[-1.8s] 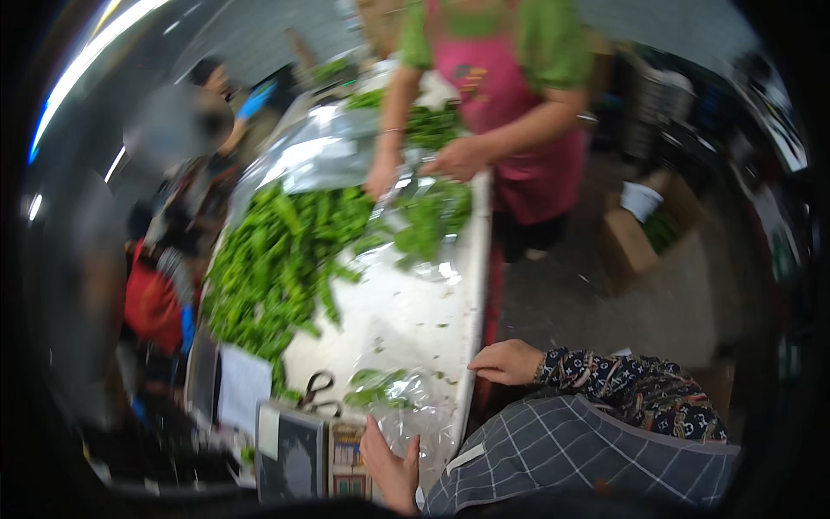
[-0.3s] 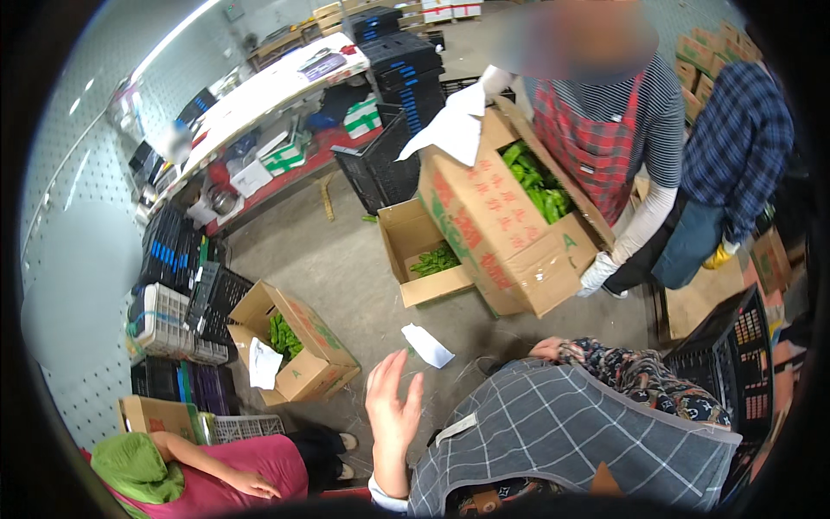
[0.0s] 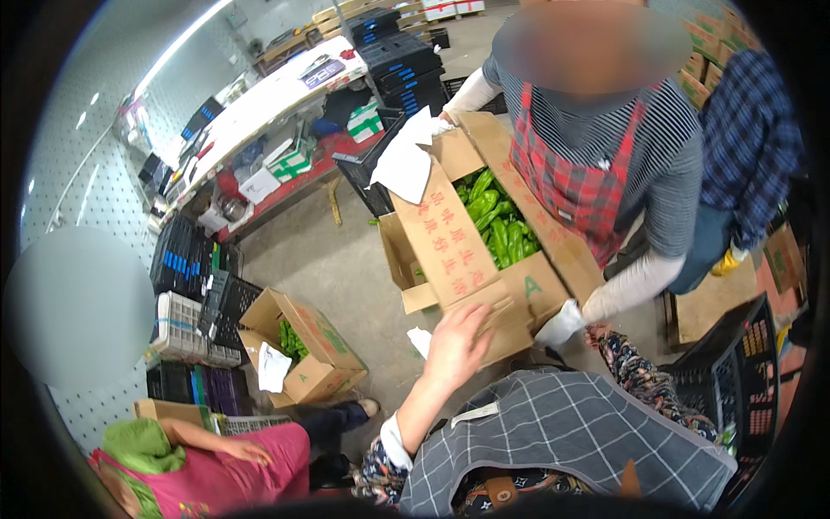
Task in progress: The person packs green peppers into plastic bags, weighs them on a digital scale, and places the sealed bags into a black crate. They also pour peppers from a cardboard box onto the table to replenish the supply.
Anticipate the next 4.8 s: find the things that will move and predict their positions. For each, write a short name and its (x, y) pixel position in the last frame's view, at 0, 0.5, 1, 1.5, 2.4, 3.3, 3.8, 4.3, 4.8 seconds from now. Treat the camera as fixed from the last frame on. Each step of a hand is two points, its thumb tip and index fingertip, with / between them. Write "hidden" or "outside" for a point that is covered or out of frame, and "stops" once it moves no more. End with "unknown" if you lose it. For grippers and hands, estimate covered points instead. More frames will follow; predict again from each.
cardboard box of peppers: (493, 234) (477, 255) (453, 275) (484, 261) (432, 327) (396, 472) outside outside outside
left hand: (487, 333)/(485, 306) (477, 338)/(482, 324) (377, 396)/(376, 395) (479, 380)/(481, 391) (504, 378)/(506, 387) outside outside outside outside
right hand: (585, 329)/(583, 329) (564, 321)/(559, 323) (535, 361)/(526, 370) (559, 349)/(540, 365) (475, 253)/(459, 274) (416, 389)/(405, 402) (421, 419)/(394, 429) (467, 444)/(419, 471) (439, 518)/outside

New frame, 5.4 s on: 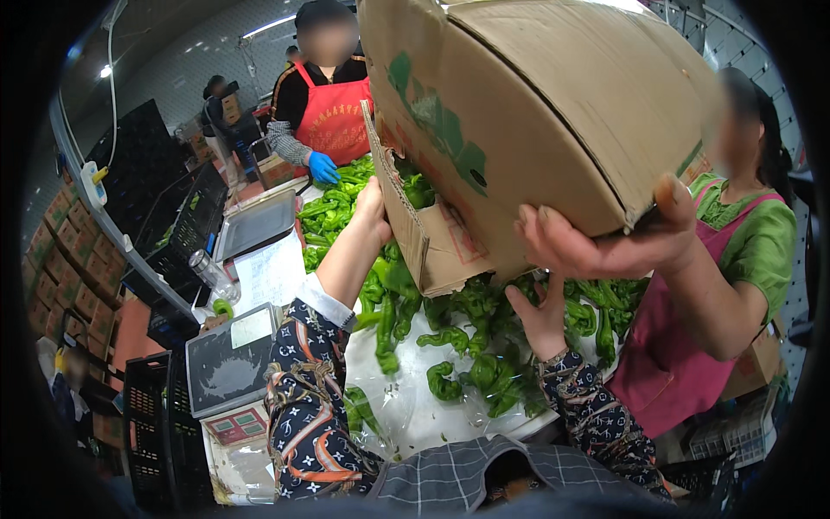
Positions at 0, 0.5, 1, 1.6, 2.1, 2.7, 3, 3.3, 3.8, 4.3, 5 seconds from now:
cardboard box of peppers: (532, 130) (499, 139) (495, 151) (517, 123) (530, 146) (525, 89) (523, 59) (548, 55) (526, 61) (536, 76) (567, 60)
left hand: (384, 170)/(396, 176) (381, 181)/(395, 181) (394, 166)/(409, 167) (423, 144)/(431, 146) (453, 127)/(462, 129) (436, 105)/(449, 103) (440, 107)/(458, 102) (437, 92)/(450, 91) (417, 95)/(446, 86) (363, 132)/(394, 128) (337, 152)/(353, 148)
right hand: (510, 290)/(542, 256) (527, 291)/(564, 248) (536, 252)/(576, 205) (548, 245)/(579, 198) (540, 280)/(560, 238) (540, 286)/(541, 263) (538, 284)/(541, 265) (539, 287)/(545, 276) (547, 289)/(548, 282) (549, 298)/(551, 286) (542, 316)/(541, 300)

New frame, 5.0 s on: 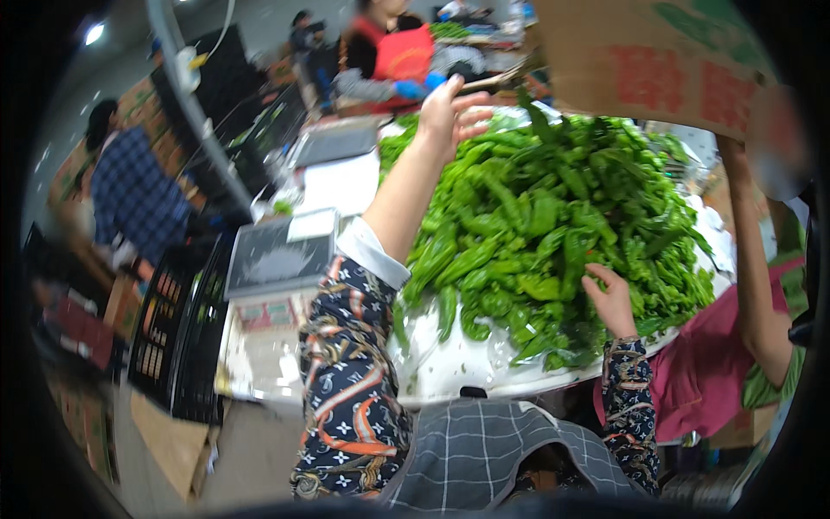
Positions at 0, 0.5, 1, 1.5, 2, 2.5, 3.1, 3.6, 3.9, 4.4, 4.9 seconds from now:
clear plastic bag of peppers: (409, 331) (409, 331) (409, 331) (359, 365) (258, 381) (247, 378) (263, 367) (255, 370) (260, 370) stops
green pepper: hidden (353, 263) (353, 263) (353, 263) (353, 263) (353, 263) (358, 252) (361, 245) (355, 252) (270, 368) (254, 372)
left hand: (448, 78)/(459, 82) (318, 354)/(310, 327) (352, 353)/(351, 334) (315, 353)/(319, 344) (230, 355)/(234, 360) (196, 374)/(200, 386) (267, 414)/(257, 407) (262, 396)/(239, 381) (265, 391)/(250, 382) (266, 376)/(248, 361) (283, 379)/(275, 364)
right hand: (584, 280)/(587, 267) (489, 324)/(489, 309) (427, 381)/(427, 366) (375, 360)/(374, 352) (291, 348)/(287, 341) (251, 345)/(250, 342) (342, 304)/(334, 294) (370, 268)/(379, 238) (380, 263)/(377, 242) (311, 375)/(288, 372) (294, 384)/(279, 376)

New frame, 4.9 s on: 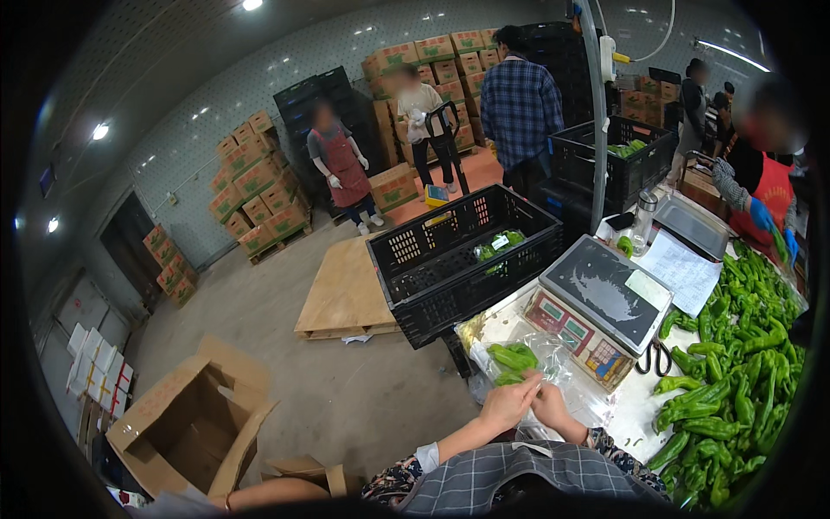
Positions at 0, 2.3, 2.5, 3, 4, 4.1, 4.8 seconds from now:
clear plastic bag of peppers: (516, 363) (540, 369) (597, 376) (605, 413) stops
green pepper: (668, 452) (668, 452) (668, 452) (668, 452) (673, 376) (682, 381) (582, 456)
left hand: (537, 389)/(542, 373) (543, 391)/(555, 379) (558, 406)/(577, 393) (573, 410)/(583, 404) (568, 415)/(577, 416) (569, 414)/(579, 415) (591, 416)/(604, 420)
right hand: (529, 394)/(526, 378) (562, 368)/(548, 366) (586, 397)/(590, 379) (613, 451)/(616, 435) (665, 399)/(687, 380) (670, 399)/(692, 384) (565, 459)/(594, 457)

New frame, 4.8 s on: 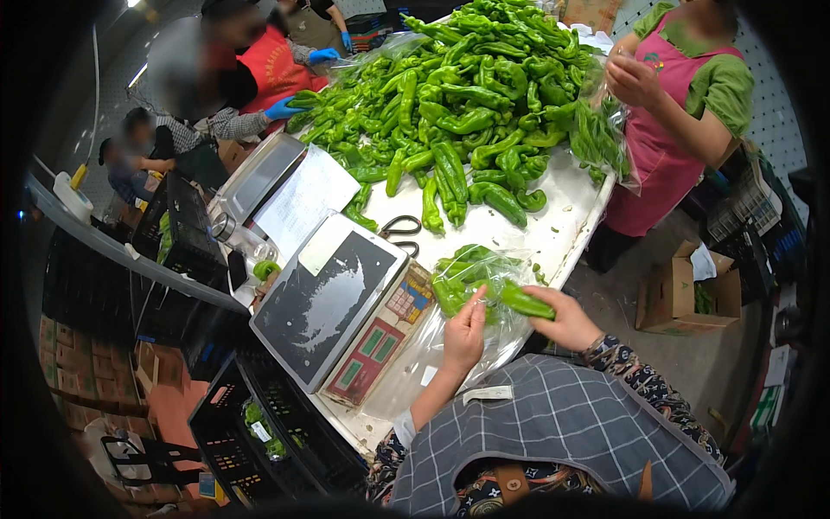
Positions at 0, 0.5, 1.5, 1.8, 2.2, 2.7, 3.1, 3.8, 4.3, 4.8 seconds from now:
clear plastic bag of peppers: (476, 285) (486, 247) (477, 253) (474, 253) (470, 257) (473, 259) (473, 259) (468, 263) (477, 262) (495, 264)
green pepper: (523, 301) (509, 248) (475, 247) (474, 244) hidden hidden hidden hidden hidden hidden
curled green pepper: (516, 173) (516, 173) (516, 173) (516, 173) (516, 173) (485, 197) (555, 252) hidden hidden hidden
left hand: (482, 306)/(483, 288) (476, 288)/(475, 265) (501, 284)/(504, 269) (504, 293)/(506, 279) (500, 295)/(502, 284) (501, 312)/(505, 300) (495, 284)/(498, 276) (514, 298)/(528, 281) (491, 264)/(491, 260) (443, 216)/(447, 214)
right hand: (534, 319)/(527, 288) (500, 254)/(495, 228) (491, 281)/(485, 248) (484, 269)/(480, 237) (492, 276)/(481, 250) (487, 214)/(496, 200) (545, 245)/(530, 240) (484, 253)/(471, 230) (521, 266)/(510, 233) (532, 177)/(518, 187)

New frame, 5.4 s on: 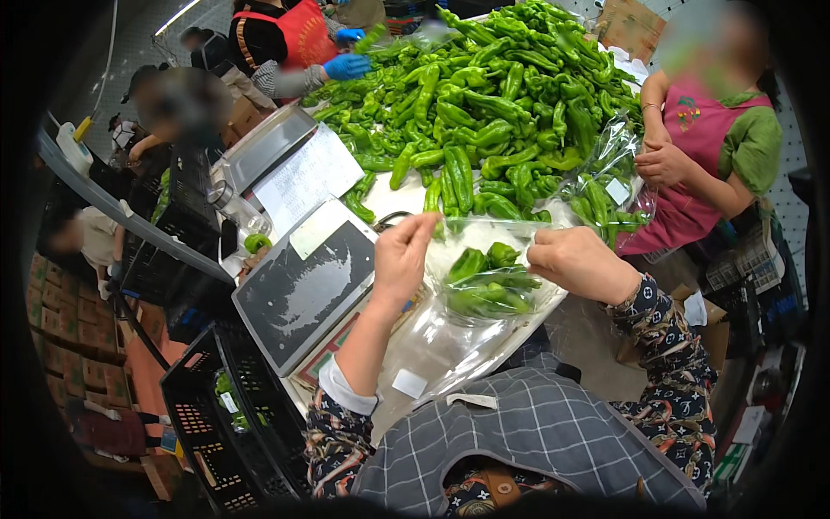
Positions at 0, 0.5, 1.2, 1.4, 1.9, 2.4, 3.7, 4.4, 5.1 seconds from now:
clear plastic bag of peppers: (488, 275) (474, 284) (481, 259) (484, 275) (470, 286) (474, 290) (478, 280) (465, 278) (308, 270)
long green pepper: (499, 205) (499, 205) (499, 205) (499, 205) (496, 212) (557, 241) hidden hidden hidden
left hand: (434, 222)/(439, 217) (529, 323)/(542, 314) (483, 326)/(485, 295) (445, 344)/(438, 311) (423, 336)/(408, 318) (458, 359)/(445, 328) (515, 326)/(519, 314) (488, 342)/(488, 315) (398, 363)/(398, 355)
right hand: (538, 278)/(544, 263) (509, 301)/(499, 276) (491, 283)/(503, 247) (516, 344)/(500, 330) (503, 230)/(513, 216) (566, 261)/(565, 247) (507, 290)/(511, 258) (519, 251)/(499, 249) (326, 220)/(315, 217)

